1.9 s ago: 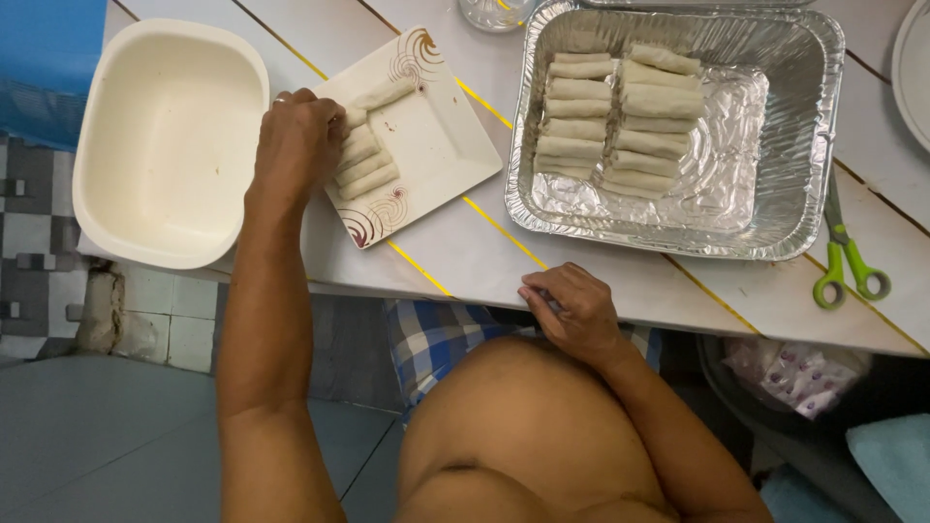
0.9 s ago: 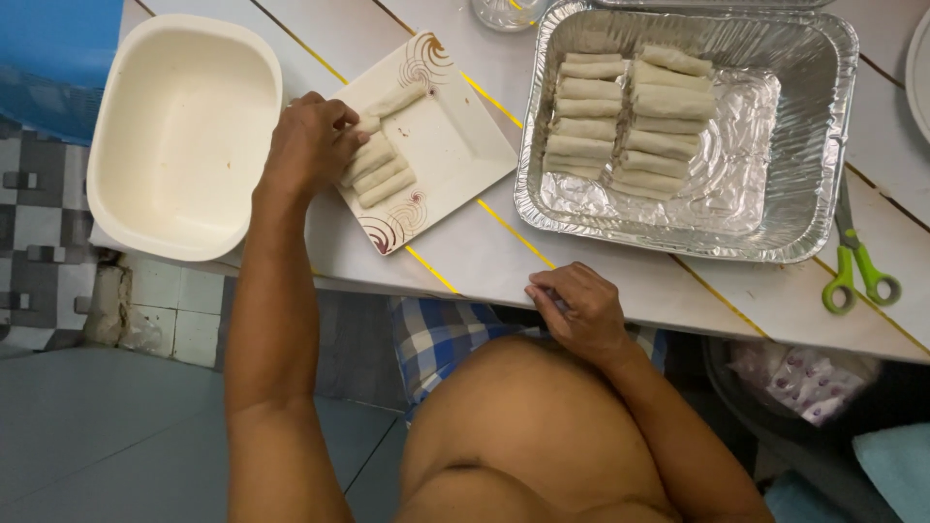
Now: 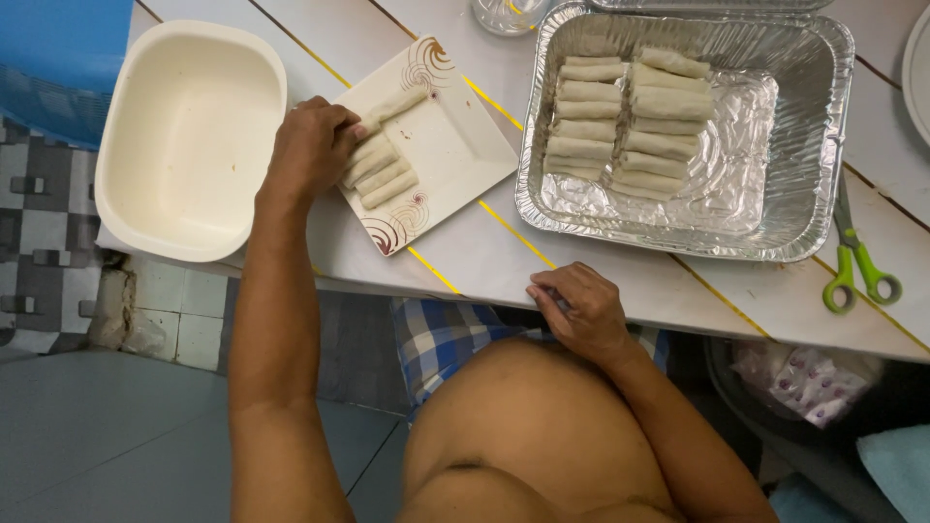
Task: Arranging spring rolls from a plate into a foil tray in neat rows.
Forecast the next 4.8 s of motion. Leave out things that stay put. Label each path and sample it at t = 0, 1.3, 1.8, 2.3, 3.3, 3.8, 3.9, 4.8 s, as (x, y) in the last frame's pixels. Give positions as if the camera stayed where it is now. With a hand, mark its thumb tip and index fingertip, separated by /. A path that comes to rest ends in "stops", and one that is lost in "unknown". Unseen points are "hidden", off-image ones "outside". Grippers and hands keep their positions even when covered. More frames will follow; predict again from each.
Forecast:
pale uncooked spring roll: (362, 131) (365, 130) (361, 132) (360, 131) (443, 116) (550, 158) (572, 166) (652, 210)
left hand: (359, 128)/(358, 126) (359, 138)/(361, 130) (344, 129)/(363, 120) (347, 135)/(363, 130) (443, 130)/(446, 99) (551, 185)/(558, 147) (570, 190)/(583, 156) (633, 200)/(648, 198)
right hand: (531, 285)/(536, 283) (533, 287)/(531, 280) (535, 287)/(530, 279) (535, 287)/(531, 280) (537, 291)/(540, 288) (547, 292)/(544, 288) (548, 291)/(545, 288) (557, 295)/(555, 292)

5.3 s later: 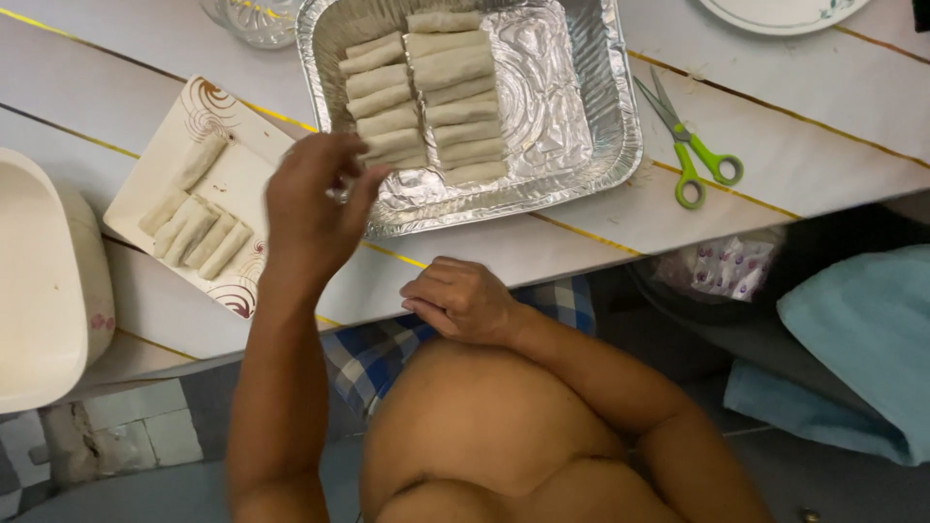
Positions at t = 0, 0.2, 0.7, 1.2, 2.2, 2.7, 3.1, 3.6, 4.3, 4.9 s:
pale uncooked spring roll: hidden hidden hidden hidden hidden hidden hidden (179, 222) (154, 222) (210, 243)
left hand: (388, 168)/(368, 154) (339, 210)/(317, 199) (271, 258)/(234, 244) (212, 265)/(176, 260) (198, 241)/(167, 227) (200, 231)/(193, 208) (199, 224)/(199, 212) (218, 232)/(203, 211) (164, 217)/(160, 192) (184, 226)/(169, 201)

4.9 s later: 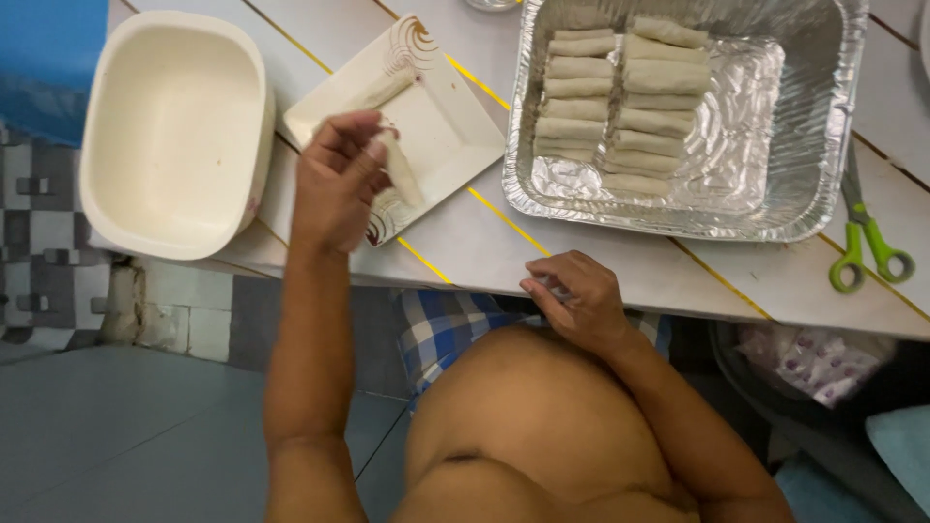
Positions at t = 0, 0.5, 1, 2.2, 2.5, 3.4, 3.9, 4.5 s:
pale uncooked spring roll: (398, 169) (526, 217) (620, 213) (640, 181) (644, 175) stops
left hand: (382, 145)/(376, 119) (509, 204)/(508, 177) (596, 204)/(596, 171) (569, 185)/(575, 142) (561, 185)/(563, 142) (345, 200)/(333, 181) (370, 178)/(348, 162) (348, 156)/(338, 130)
right hand: (527, 281)/(529, 266) (568, 278)/(595, 232) (629, 229)/(638, 200) (659, 194)/(662, 165) (661, 194)/(677, 154) (621, 216)/(652, 177) (581, 251)/(590, 217) (583, 255)/(591, 223)

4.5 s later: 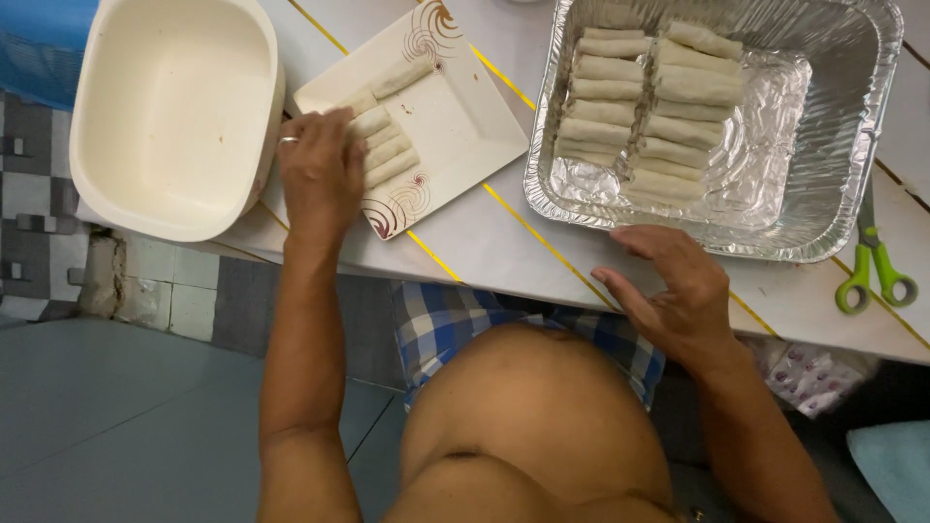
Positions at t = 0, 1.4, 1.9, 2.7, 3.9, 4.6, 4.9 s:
pale uncooked spring roll: (365, 125) (362, 120) (361, 117) (438, 129) (669, 167) stops
left hand: (358, 145)/(350, 117) (371, 138)/(358, 109) (363, 122)/(355, 101) (439, 118)/(442, 98) (661, 179)/(695, 136) (400, 175)/(375, 149) (342, 182)/(320, 160)
right hand: (602, 265)/(615, 234) (607, 271)/(616, 243) (605, 277)/(623, 252) (607, 290)/(617, 269) (629, 277)/(630, 267) (611, 274)/(619, 263) (603, 274)/(611, 260)

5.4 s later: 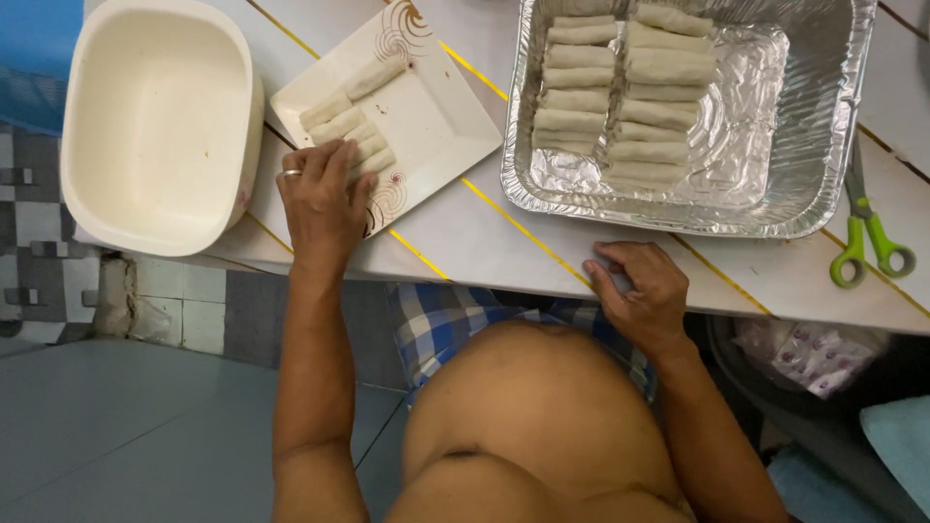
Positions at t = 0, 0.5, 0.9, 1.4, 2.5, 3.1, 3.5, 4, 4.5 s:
pale uncooked spring roll: (373, 163) (371, 160) (372, 161) (373, 161) (369, 155) (360, 146) (578, 135) (661, 136) (662, 122)
left hand: (372, 180)/(353, 148) (373, 174)/(357, 156) (368, 169)/(355, 158) (366, 167)/(357, 160) (358, 165)/(371, 160) (364, 158)/(369, 144) (565, 152)/(582, 134) (657, 149)/(688, 127) (599, 149)/(625, 98)
right hand: (589, 258)/(596, 248) (590, 257)/(598, 248) (591, 258)/(598, 248) (591, 259)/(599, 249) (592, 260)/(596, 251) (598, 259)/(603, 251) (603, 262)/(600, 251) (611, 264)/(610, 256) (610, 262)/(606, 254)

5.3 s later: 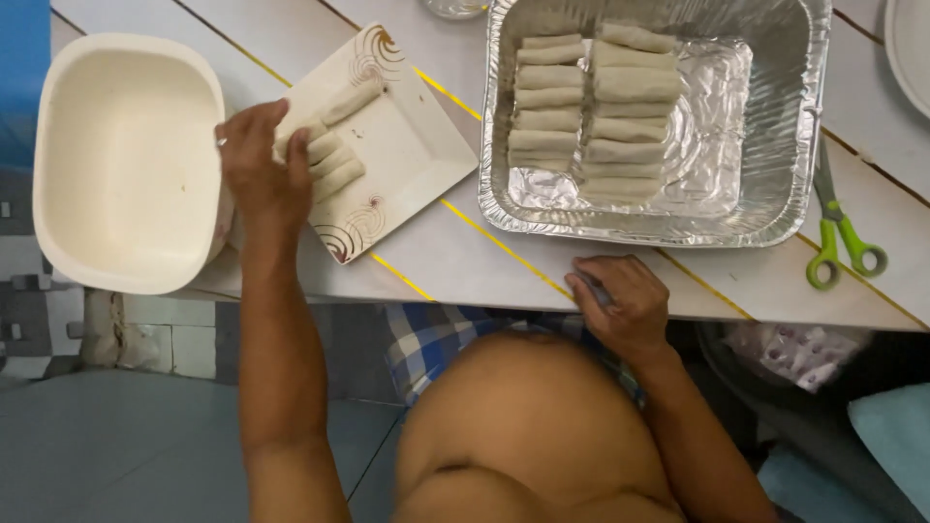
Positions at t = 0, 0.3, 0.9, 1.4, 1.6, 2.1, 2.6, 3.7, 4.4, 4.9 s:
pale uncooked spring roll: (352, 100) (362, 96) (364, 99) (506, 89) (623, 119) (648, 99) (638, 88) stops
left hand: (306, 126)/(291, 103) (343, 119)/(348, 88) (351, 115)/(353, 99) (510, 103)/(508, 82) (612, 131)/(621, 119) (633, 138)/(633, 135) (575, 113)/(594, 89) (335, 200)/(312, 176) (334, 185)/(326, 174) (335, 198)/(327, 178)
right hand: (572, 275)/(575, 265) (577, 272)/(580, 269) (580, 273)/(584, 271) (582, 275)/(586, 271) (585, 278)/(589, 270) (590, 281)/(594, 274) (586, 279)/(590, 272) (567, 272)/(571, 265) stops

